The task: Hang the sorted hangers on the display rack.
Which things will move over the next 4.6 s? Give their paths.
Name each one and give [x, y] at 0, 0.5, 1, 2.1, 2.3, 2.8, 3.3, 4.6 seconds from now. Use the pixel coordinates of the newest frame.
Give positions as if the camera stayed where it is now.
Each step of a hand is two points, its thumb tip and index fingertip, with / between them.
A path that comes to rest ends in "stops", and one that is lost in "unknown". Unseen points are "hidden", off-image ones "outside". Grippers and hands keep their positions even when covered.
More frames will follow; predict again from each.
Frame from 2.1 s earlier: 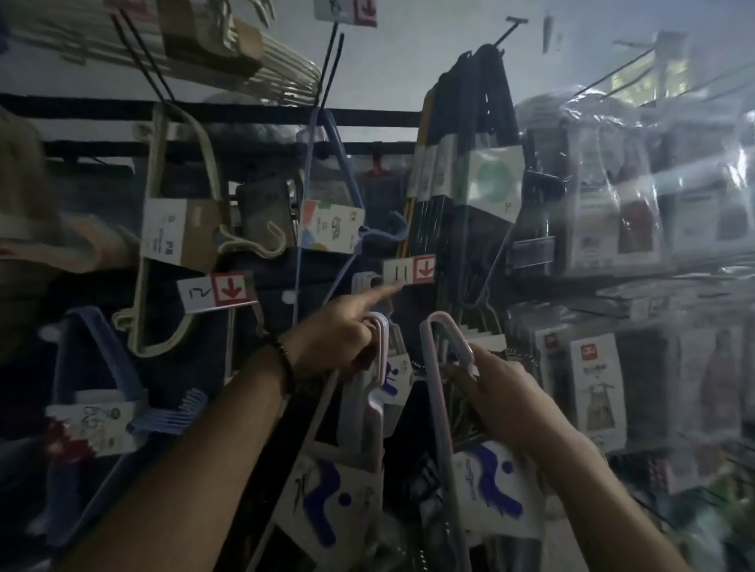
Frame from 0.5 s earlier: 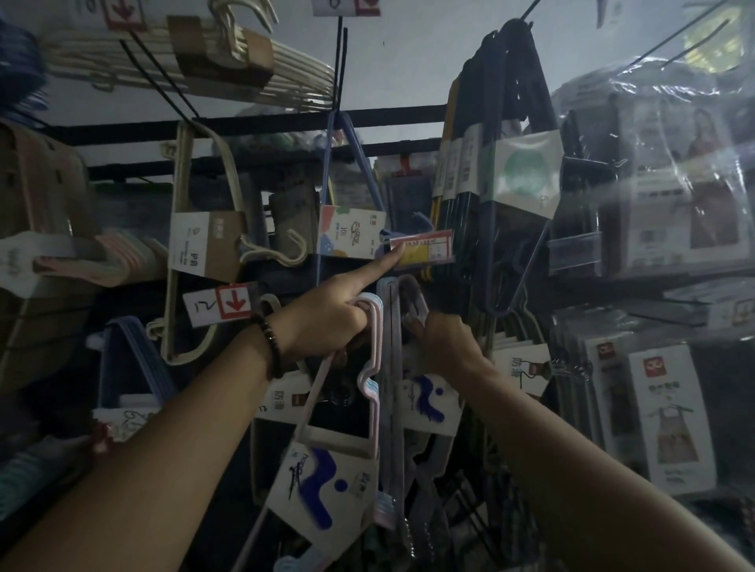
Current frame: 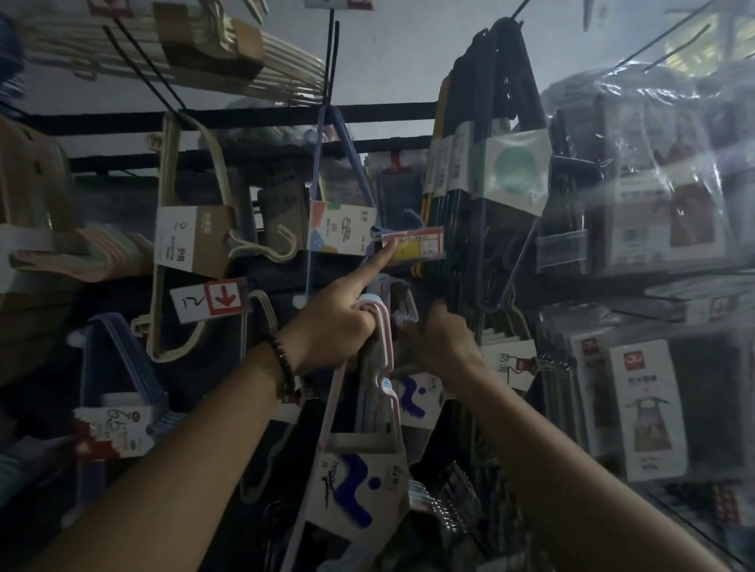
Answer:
pale pink hanger pack with blue-logo label: [415, 399] [377, 399] [377, 399] [377, 399] [377, 399] hidden hidden hidden
pale pink hanger pack with blue-logo label: [354, 487] [389, 489] [448, 428] [401, 408] [405, 397] stops
flip price tag marked 11: [413, 244] [411, 247] [409, 247] [408, 268] stops
left hand: [365, 308]/[399, 233] [390, 317]/[401, 230] [425, 325]/[401, 224] [381, 344]/[371, 255] [325, 434]/[322, 381] unknown
right hand: [403, 320]/[422, 324] [401, 397]/[407, 346] [448, 347]/[446, 350] [425, 362]/[437, 339] [374, 435]/[376, 426] outside unknown

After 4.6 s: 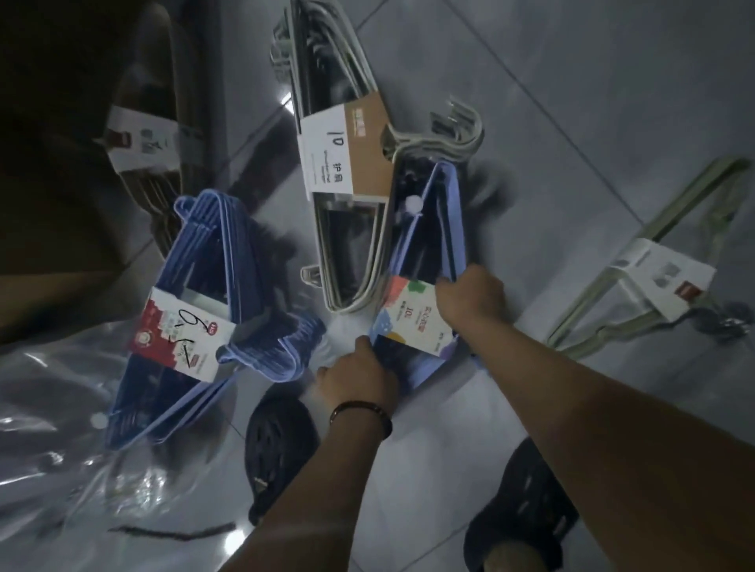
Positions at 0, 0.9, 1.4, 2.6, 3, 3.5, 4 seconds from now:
blue hanger pack with colorful label: [419, 309] [509, 401] hidden hidden hidden hidden hidden
left hand: [377, 366]/[369, 350] [504, 467]/[459, 405] unknown
right hand: [442, 277]/[454, 286] [545, 340]/[553, 354] unknown

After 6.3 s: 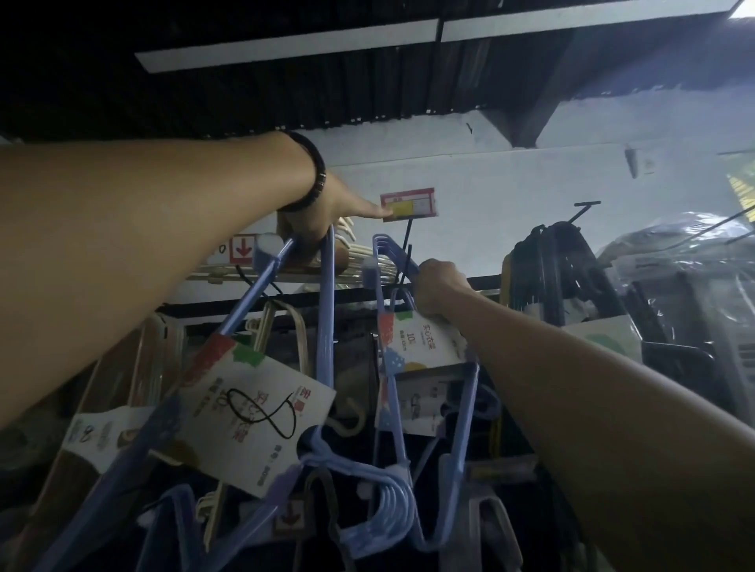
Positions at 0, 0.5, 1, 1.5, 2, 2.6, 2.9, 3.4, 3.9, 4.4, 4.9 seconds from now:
blue hanger pack with colorful label marked 8: hidden hidden [350, 447] [435, 430] [451, 381] [423, 369] [426, 393] [420, 403] [365, 472] hidden hidden
flip price tag marked 8: hidden hidden [405, 204] [401, 202] [406, 203] [411, 202] [412, 203] [413, 224] hidden hidden hidden

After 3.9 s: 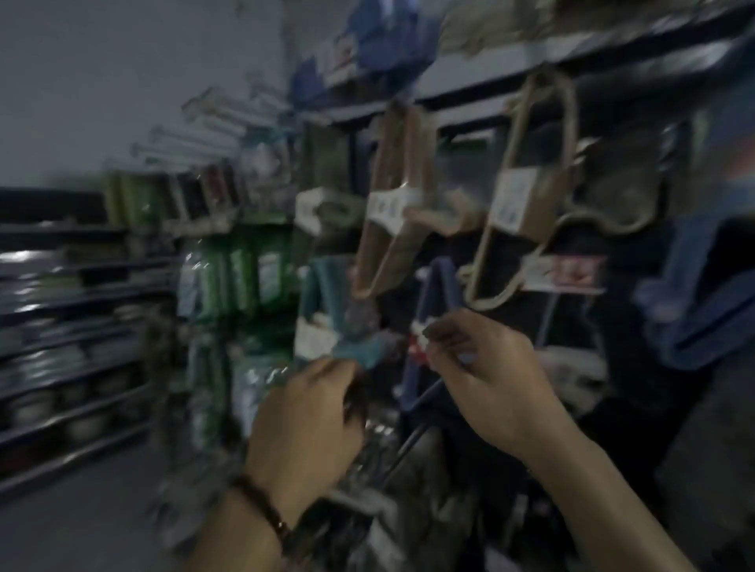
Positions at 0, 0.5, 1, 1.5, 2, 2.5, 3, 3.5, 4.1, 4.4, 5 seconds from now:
left hand: [366, 399]/[366, 379] outside unknown
right hand: [427, 343]/[423, 341] outside outside outside outside outside outside outside outside outside outside

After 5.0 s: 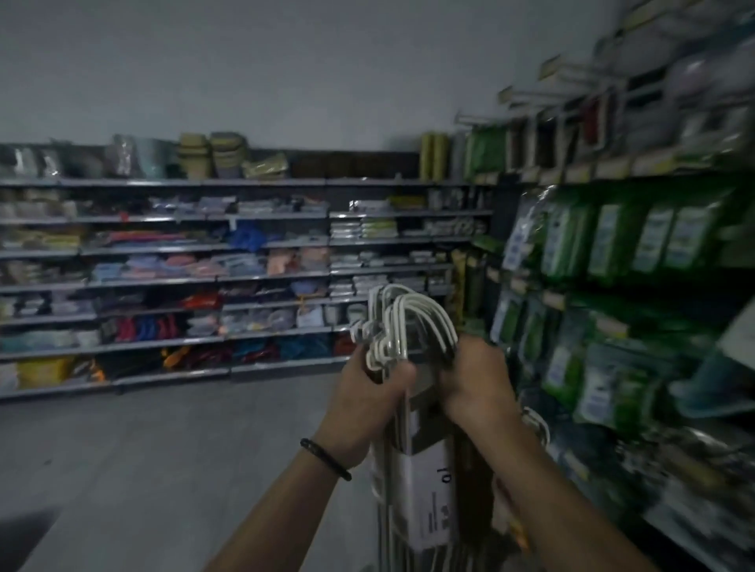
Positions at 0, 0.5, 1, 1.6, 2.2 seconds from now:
cream hanger pack with brown and white label: [434, 484] [698, 375] outside outside hidden
cream hanger pack with brown and white label: [383, 469] [604, 364] [675, 286] outside outside
left hand: [415, 361]/[407, 354] [676, 248]/[666, 240] outside outside unknown
right hand: [426, 360]/[436, 359] [725, 209]/[741, 254] outside unknown

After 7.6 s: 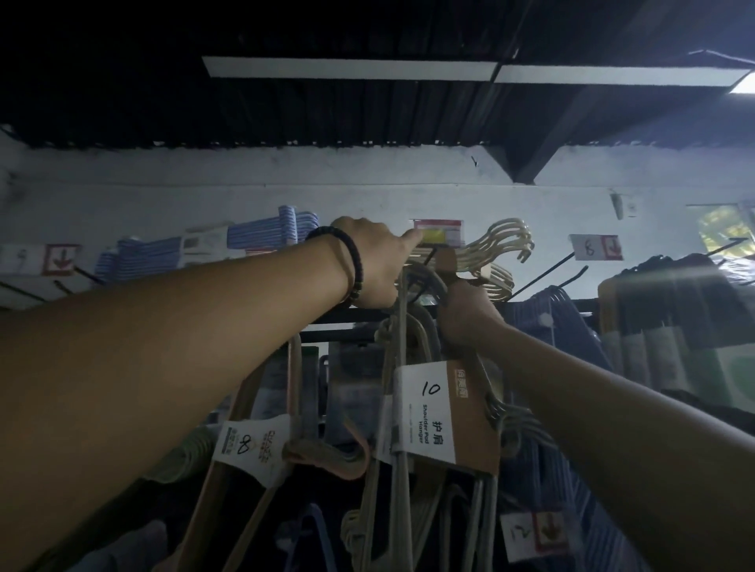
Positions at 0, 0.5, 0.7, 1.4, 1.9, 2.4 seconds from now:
cream hanger pack with brown and white label: [444, 415] [411, 437] [415, 436] hidden hidden hidden
left hand: [395, 275]/[428, 215] [391, 292]/[420, 221] [392, 308]/[408, 233] unknown
right hand: [448, 308]/[448, 309] [439, 357]/[448, 342] [415, 337]/[443, 327] unknown

